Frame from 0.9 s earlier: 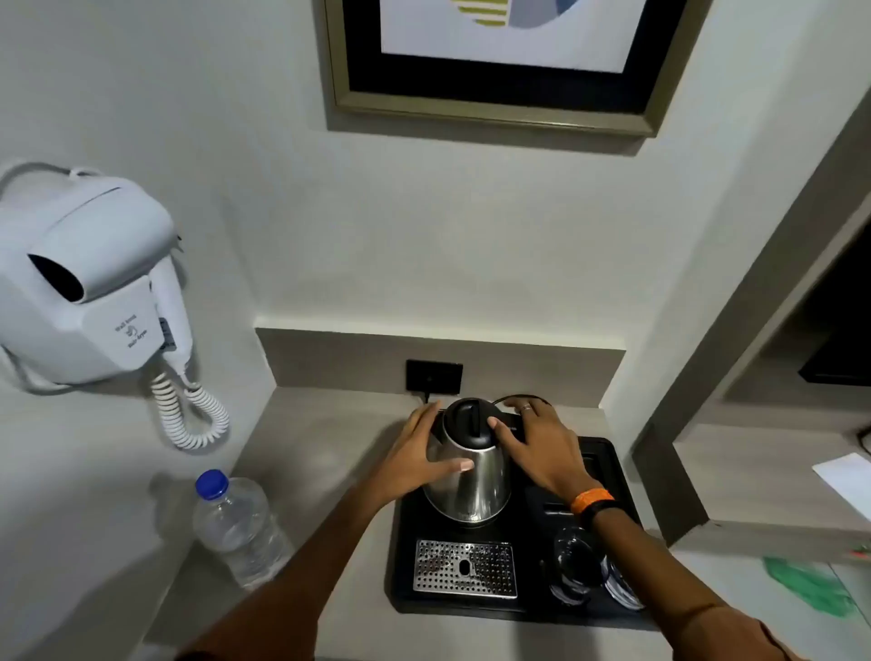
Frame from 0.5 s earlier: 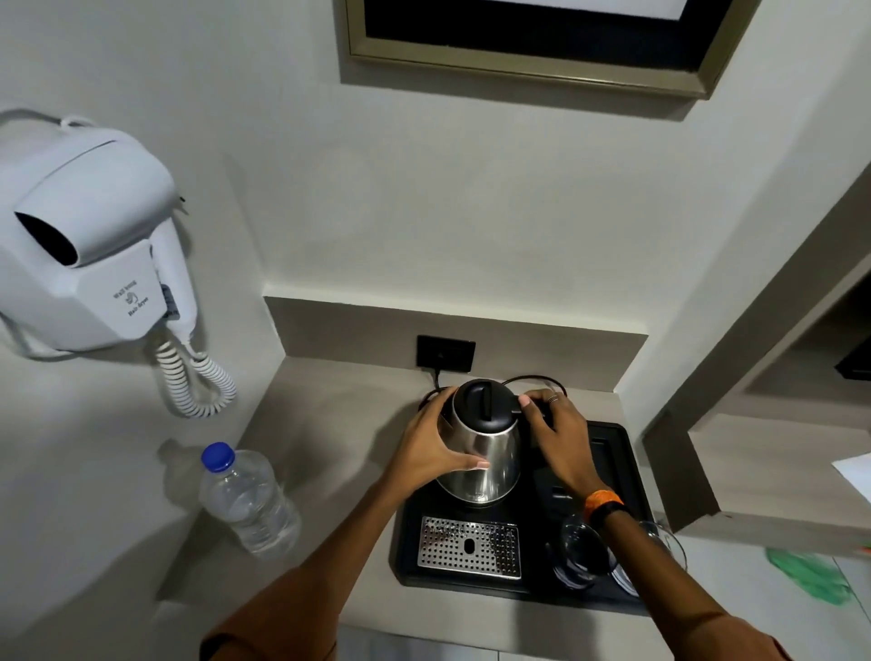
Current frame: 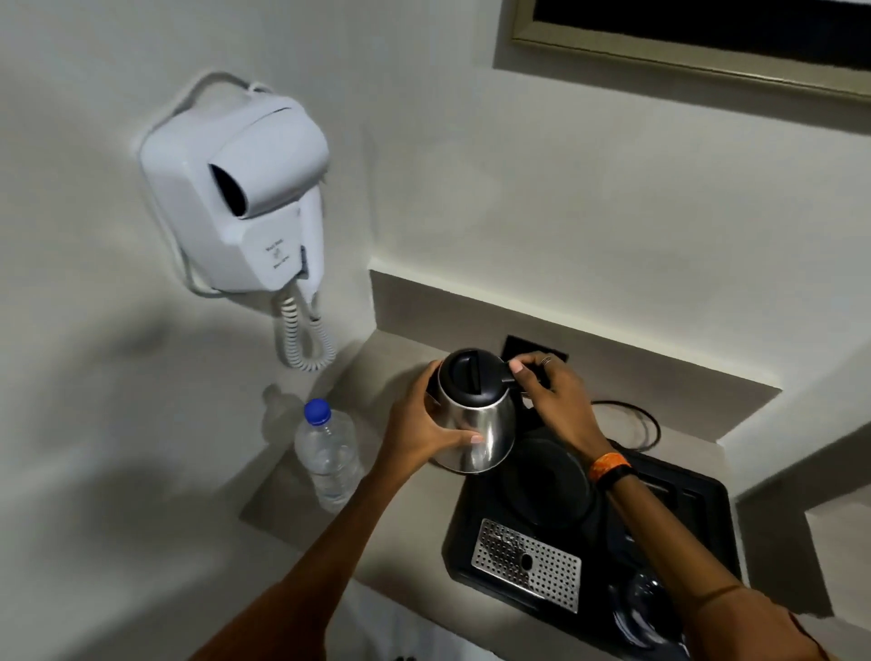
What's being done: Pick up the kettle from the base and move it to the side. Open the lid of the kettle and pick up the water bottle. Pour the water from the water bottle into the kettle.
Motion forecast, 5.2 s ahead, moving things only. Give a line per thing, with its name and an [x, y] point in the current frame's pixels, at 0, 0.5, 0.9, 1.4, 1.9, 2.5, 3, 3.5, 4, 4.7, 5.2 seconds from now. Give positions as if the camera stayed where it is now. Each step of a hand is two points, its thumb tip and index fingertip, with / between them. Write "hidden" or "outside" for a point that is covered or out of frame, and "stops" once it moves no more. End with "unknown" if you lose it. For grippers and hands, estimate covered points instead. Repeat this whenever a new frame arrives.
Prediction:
stainless steel kettle with black lid: [471, 413] [430, 411] stops
clear plastic water bottle: [329, 458] [329, 458] [329, 458] [329, 458] [329, 458] [329, 458] [342, 439] [378, 395] [383, 394] [380, 399] [378, 400]
left hand: [481, 438]/[444, 365] [445, 432]/[405, 378] [447, 435]/[402, 377] [446, 438]/[399, 374] [329, 414]/[323, 388] [374, 407]/[324, 396] [377, 434]/[334, 406] [386, 425]/[376, 372] [381, 420]/[382, 368] [381, 428]/[380, 372] [378, 430]/[376, 375]
right hand: [511, 365]/[506, 370] [455, 366]/[455, 372] [428, 385]/[451, 365] [473, 360]/[458, 361] stops

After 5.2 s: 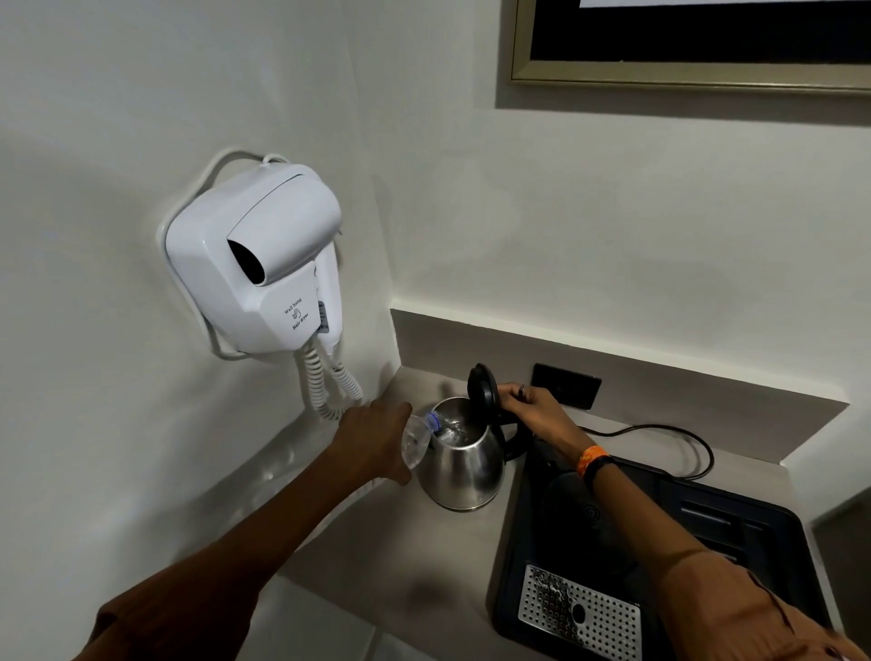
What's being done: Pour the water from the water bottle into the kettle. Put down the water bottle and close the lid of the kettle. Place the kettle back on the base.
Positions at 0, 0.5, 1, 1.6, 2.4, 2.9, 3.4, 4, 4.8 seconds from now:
stainless steel kettle with black lid: [461, 455] [462, 456] [459, 457] [455, 458] [458, 456] [464, 453] [459, 453] [532, 444] [609, 502]
clear plastic water bottle: [404, 444] [407, 454] [382, 477] [372, 501] [370, 505] [362, 498] stops
left hand: [405, 478]/[399, 420] [419, 487]/[405, 424] [412, 480]/[369, 437] [373, 460]/[332, 455] [369, 436]/[367, 432] [456, 475]/[441, 438] [483, 476]/[424, 424] [554, 476]/[509, 403] [624, 539]/[578, 441]
right hand: [496, 398]/[486, 396] [498, 398]/[487, 395] [496, 393]/[482, 394] [497, 391]/[480, 395] [487, 398]/[477, 394] [459, 422]/[475, 414] [486, 426]/[491, 400] [615, 443]/[603, 403] [694, 507]/[683, 459]

